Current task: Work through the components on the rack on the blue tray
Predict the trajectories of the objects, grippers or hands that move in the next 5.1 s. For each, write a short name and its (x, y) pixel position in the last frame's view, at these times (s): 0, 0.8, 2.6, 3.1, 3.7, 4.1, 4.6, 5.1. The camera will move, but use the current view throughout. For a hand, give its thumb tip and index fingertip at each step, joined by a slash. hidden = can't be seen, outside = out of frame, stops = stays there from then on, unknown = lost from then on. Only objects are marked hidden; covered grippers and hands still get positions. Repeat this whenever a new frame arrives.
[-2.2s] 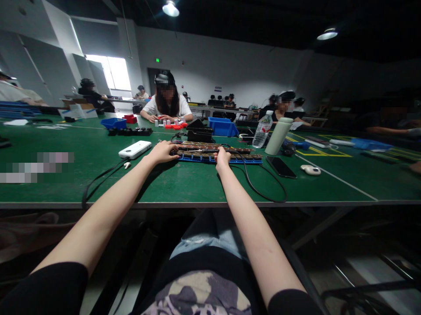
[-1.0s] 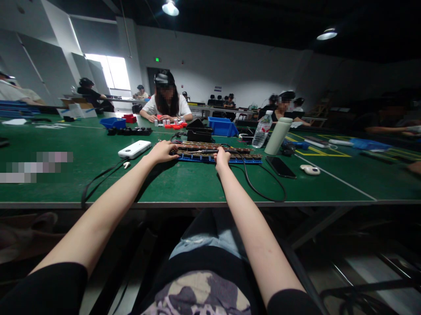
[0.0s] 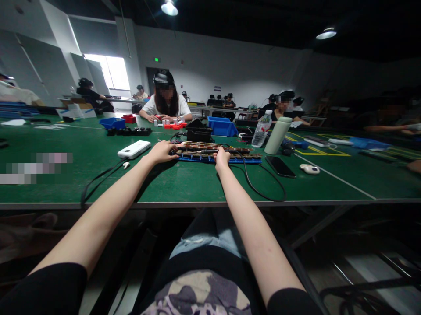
right hand: (217, 148)/(216, 150) (217, 148)/(215, 149) (210, 141)/(213, 147) (221, 148)/(221, 150) stops

